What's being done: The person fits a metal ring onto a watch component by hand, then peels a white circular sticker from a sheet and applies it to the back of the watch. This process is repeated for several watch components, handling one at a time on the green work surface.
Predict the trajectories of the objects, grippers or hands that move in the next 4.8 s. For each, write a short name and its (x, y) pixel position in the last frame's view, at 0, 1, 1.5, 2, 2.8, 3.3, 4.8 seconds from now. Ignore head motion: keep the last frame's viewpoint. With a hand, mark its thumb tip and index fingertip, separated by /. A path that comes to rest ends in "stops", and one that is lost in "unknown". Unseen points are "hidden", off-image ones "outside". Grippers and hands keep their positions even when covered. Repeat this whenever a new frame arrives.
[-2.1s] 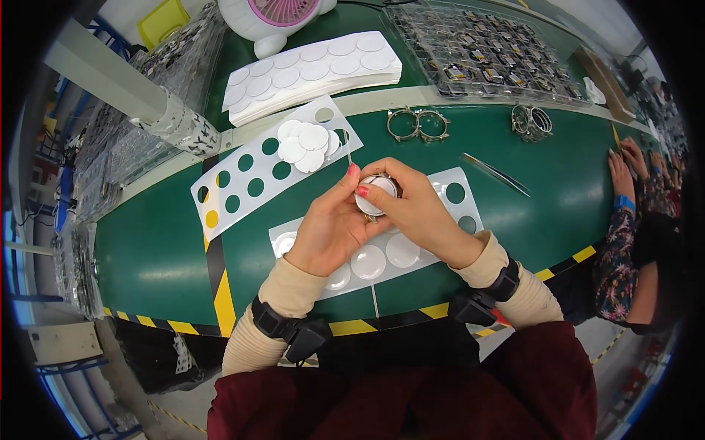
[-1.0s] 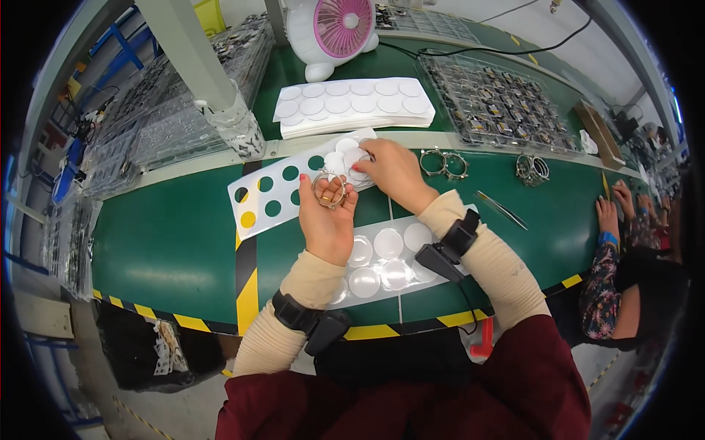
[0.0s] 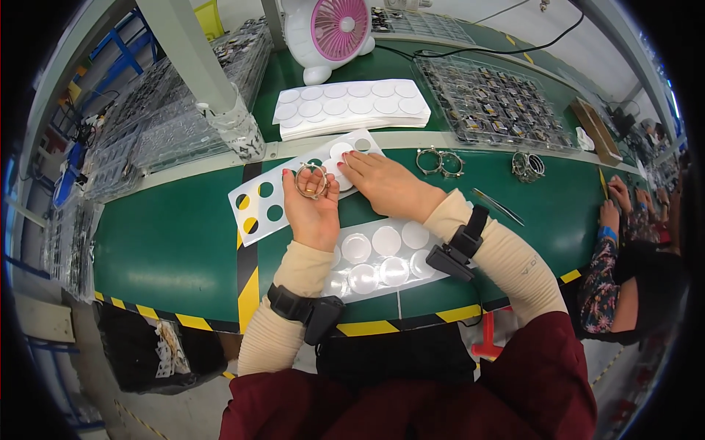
round metal watch case: (312, 181) (374, 196) (382, 192) (383, 200) (385, 204) (394, 206) (374, 209)
white round sticker: (415, 234) (418, 243) (429, 215) (386, 193) (388, 199) (395, 204) (370, 206)
left hand: (287, 170)/(307, 176) (349, 177)/(380, 182) (352, 175)/(383, 177) (359, 179)/(380, 177) (365, 183)/(387, 184) (369, 184)/(387, 183) (356, 184)/(372, 181)
right hand: (367, 181)/(342, 164) (431, 252)/(418, 222) (434, 220)/(425, 204) (393, 193)/(392, 189) (391, 200)/(396, 182) (386, 198)/(389, 185) (372, 210)/(364, 192)

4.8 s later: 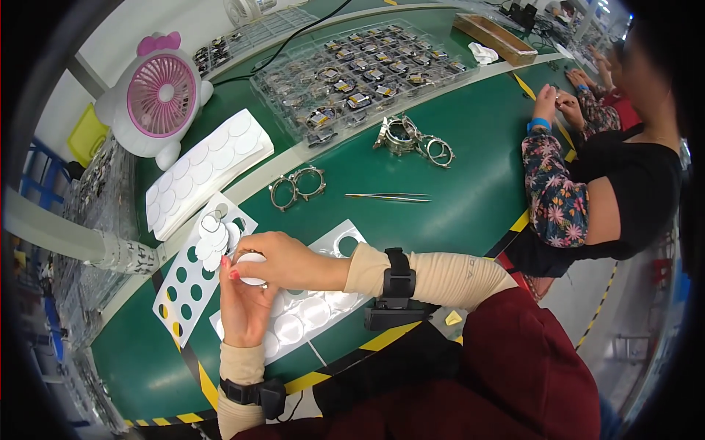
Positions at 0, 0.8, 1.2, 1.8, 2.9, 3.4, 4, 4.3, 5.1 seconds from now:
round metal watch case: (252, 273) (247, 260) (258, 253) (250, 243) (261, 249) (251, 253) (262, 252) (271, 257) (248, 257)
white round sticker: (252, 268) (249, 267) (207, 225) hidden hidden hidden hidden hidden hidden
left hand: (222, 261)/(239, 246) (222, 254)/(243, 242) (238, 254)/(247, 257) (244, 256)/(247, 249) (265, 263)/(264, 237) (242, 252)/(257, 241) (232, 254)/(261, 233) (240, 259)/(270, 238) (216, 255)/(251, 231)
right hand: (249, 276)/(239, 259) (259, 255)/(245, 243) (219, 216)/(210, 203) (272, 209)/(265, 200) (216, 211)/(220, 205) (220, 208)/(220, 202) (256, 242)/(249, 229) (267, 247)/(251, 240) (272, 246)/(253, 233)

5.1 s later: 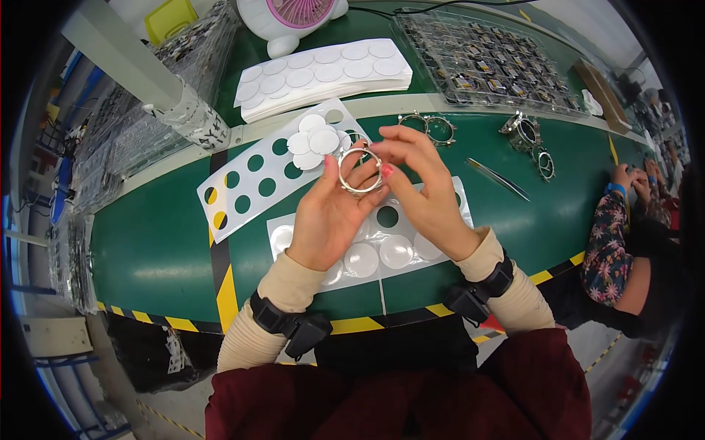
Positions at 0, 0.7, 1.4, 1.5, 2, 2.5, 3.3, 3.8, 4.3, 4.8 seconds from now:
round metal watch case: (360, 170) (365, 187) (352, 187) (353, 188) (358, 193) (356, 191) (265, 131) (307, 166) (310, 230) (310, 226)
thin white adhesive ring: hidden hidden hidden hidden (360, 191) (417, 153) (338, 136) (353, 156) stops
left hand: (325, 153)/(370, 147) (329, 153)/(380, 178) (318, 144)/(374, 179) (317, 144)/(373, 177) (331, 154)/(375, 187) (316, 146)/(376, 186) (286, 137)/(280, 124) (309, 169)/(315, 144) (326, 257)/(313, 225) (325, 254)/(312, 227)
right hand: (394, 170)/(381, 148) (371, 203)/(365, 196) (389, 187)/(386, 178) (378, 198)/(374, 189) (365, 212)/(365, 204) (429, 150)/(423, 149) (360, 144)/(340, 137) (373, 177)/(370, 184) (346, 173)/(351, 168) (345, 124)/(355, 137)

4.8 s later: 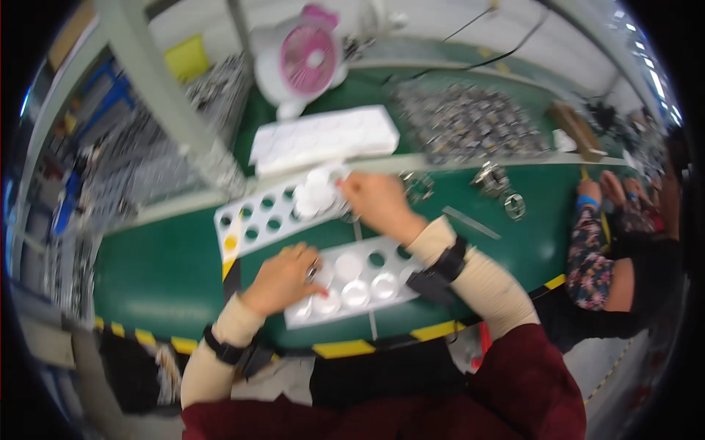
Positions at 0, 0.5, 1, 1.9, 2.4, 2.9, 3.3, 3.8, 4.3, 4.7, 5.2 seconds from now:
round metal watch case: (313, 268) (307, 272) (313, 275) (310, 275) (312, 271) (312, 277) (314, 283) (312, 282) (317, 248) (341, 230) (349, 244)
sheet of white round stickers: (366, 275) (363, 278) (365, 279) (364, 279) (366, 275) (363, 278) (368, 289) (367, 295) (359, 289) stops
white round sticker: (348, 266) (348, 266) (348, 266) (348, 266) (348, 266) (348, 266) (351, 278) (351, 283) (360, 220) (369, 217) (352, 239)
left hand: (325, 292)/(315, 268) (322, 293)/(311, 270) (326, 296)/(317, 273) (326, 297)/(314, 274) (327, 295)/(315, 272) (322, 295)/(314, 272) (327, 305)/(319, 279) (326, 306)/(319, 278) (332, 256)/(331, 247) (314, 209)/(352, 214) (329, 221)/(356, 227)
right hand: (343, 184)/(352, 195) (484, 4)/(462, 14) outside outside outside (475, 42)/(471, 55) (360, 274)/(350, 247) (355, 287)/(332, 263) (360, 232)/(348, 213) (368, 218)/(359, 211) (351, 242)/(358, 222)

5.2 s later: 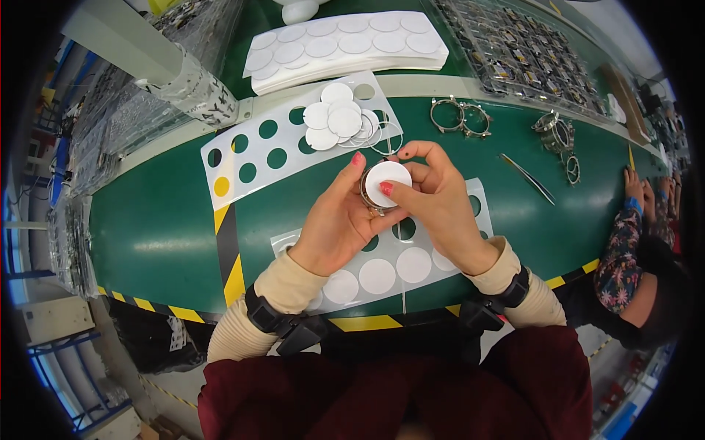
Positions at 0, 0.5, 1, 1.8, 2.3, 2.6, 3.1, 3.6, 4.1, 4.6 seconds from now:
round metal watch case: (381, 188) (382, 189) (384, 191) (387, 199) (388, 196) (375, 177) (341, 158) (346, 157) (347, 157) (329, 150)
white round sticker: (388, 184) (387, 185) (385, 186) (389, 195) (387, 192) (374, 175) (374, 128) hidden hidden hidden
left hand: (355, 155)/(391, 164) (356, 157)/(389, 165) (357, 158)/(390, 166) (364, 160)/(400, 170) (359, 158)/(395, 168) (344, 147)/(382, 160) (305, 130)/(350, 140) (312, 133)/(353, 132) (312, 133)/(348, 122) (292, 127)/(342, 119)
right hand: (386, 187)/(395, 158) (384, 187)/(394, 159) (382, 191)/(393, 163) (380, 184)/(375, 178) (374, 196)/(371, 174) (381, 193)/(385, 157) (381, 146)/(378, 127) (366, 131)/(365, 116) (349, 161)/(350, 162) (451, 78)/(431, 71)

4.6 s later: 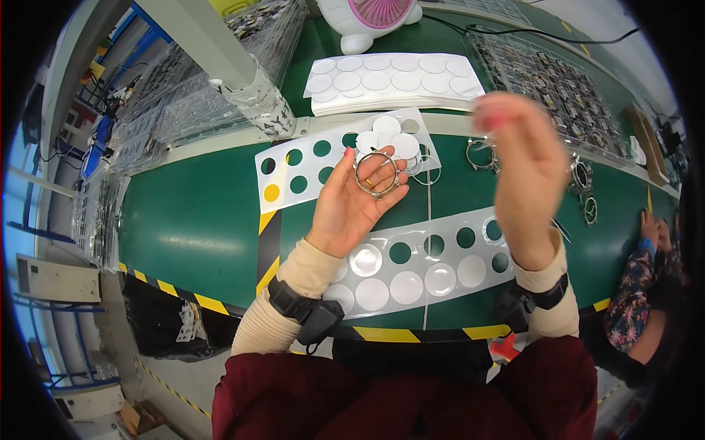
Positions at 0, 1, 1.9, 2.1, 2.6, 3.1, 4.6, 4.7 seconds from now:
round metal watch case: (377, 174) (392, 178) (336, 161) (348, 170) (359, 178) (368, 186) (297, 162) (297, 162)
thin dark adhesive ring: hidden (389, 171) (405, 126) (382, 134) (380, 142) (378, 148) hidden hidden
left hand: (348, 149)/(391, 148) (377, 169)/(396, 147) (326, 142)/(345, 131) (364, 162)/(368, 141) unknown
right hand: (486, 123)/(471, 116) (393, 191)/(395, 192) (435, 138)/(417, 124) (420, 166)/(398, 150) (423, 136)/(420, 128) (416, 120)/(419, 104) (370, 130)/(380, 136) (370, 130)/(380, 137)

